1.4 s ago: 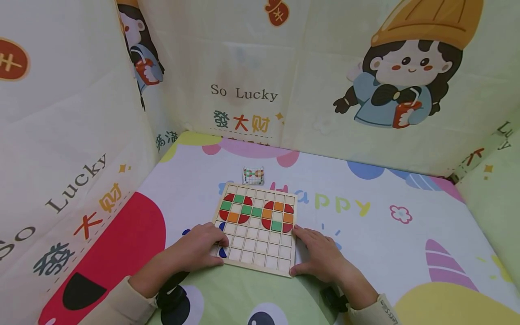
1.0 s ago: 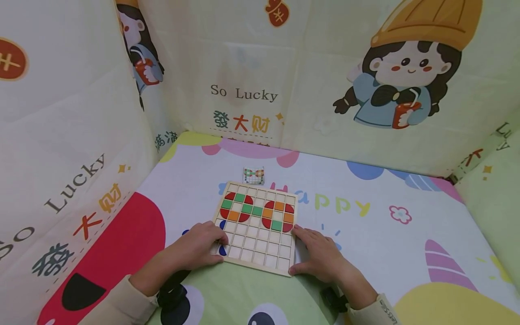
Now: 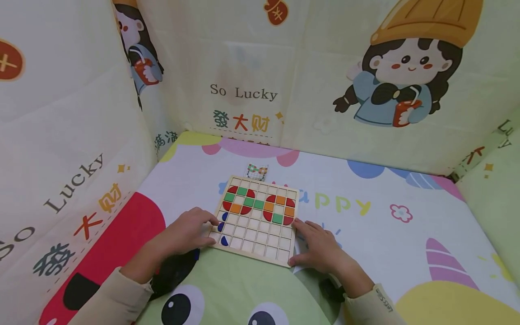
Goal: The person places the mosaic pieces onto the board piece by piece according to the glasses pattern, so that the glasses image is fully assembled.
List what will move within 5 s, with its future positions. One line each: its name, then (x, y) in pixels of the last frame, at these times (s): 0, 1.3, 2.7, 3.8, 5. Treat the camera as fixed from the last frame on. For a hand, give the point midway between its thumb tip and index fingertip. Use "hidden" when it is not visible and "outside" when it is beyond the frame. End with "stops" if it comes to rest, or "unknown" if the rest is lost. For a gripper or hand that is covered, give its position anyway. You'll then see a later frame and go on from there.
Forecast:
blue semicircle piece: hidden (196, 240) (202, 226) (206, 220) (213, 214)
left hand: (214, 239) (197, 238) (202, 233) (201, 221) (211, 217)

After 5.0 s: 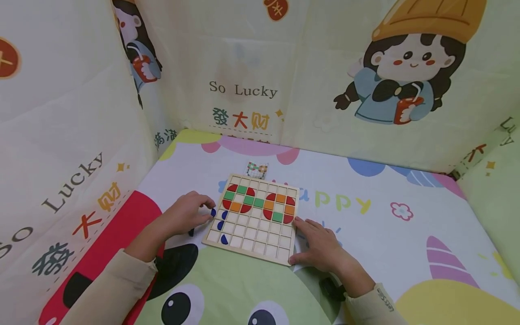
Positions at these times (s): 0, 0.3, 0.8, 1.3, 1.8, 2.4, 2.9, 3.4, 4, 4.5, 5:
blue semicircle piece: (213, 213) (238, 216) (273, 227) (284, 229) stops
left hand: (211, 216) (237, 218) (274, 230) (285, 230) (286, 231) (287, 230) (286, 228) (252, 209) (211, 206) (192, 218) (186, 229)

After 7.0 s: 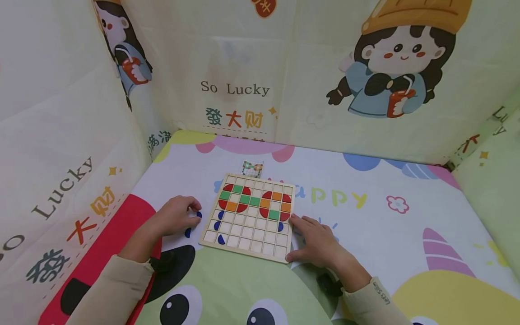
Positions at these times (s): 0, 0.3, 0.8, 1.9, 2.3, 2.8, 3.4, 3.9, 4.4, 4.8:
blue semicircle piece: (199, 215) (215, 213) (237, 219) (275, 234) (279, 238) stops
left hand: (198, 220) (214, 217) (237, 222) (278, 239) (281, 242) (282, 241) (283, 241) (283, 243) (270, 231) (243, 217)

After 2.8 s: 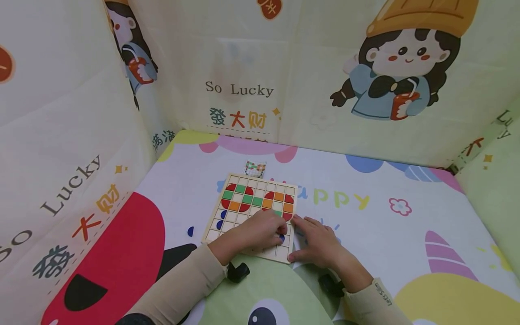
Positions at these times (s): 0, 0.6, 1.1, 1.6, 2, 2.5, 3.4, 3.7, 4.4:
blue semicircle piece: (190, 231) (190, 231) (190, 231) (190, 231) (190, 231) (190, 231) (194, 229) (198, 229) (207, 222)
left hand: (284, 241) (285, 241) (285, 243) (272, 231) (246, 217) (208, 217) (191, 233) (193, 233) (205, 229)

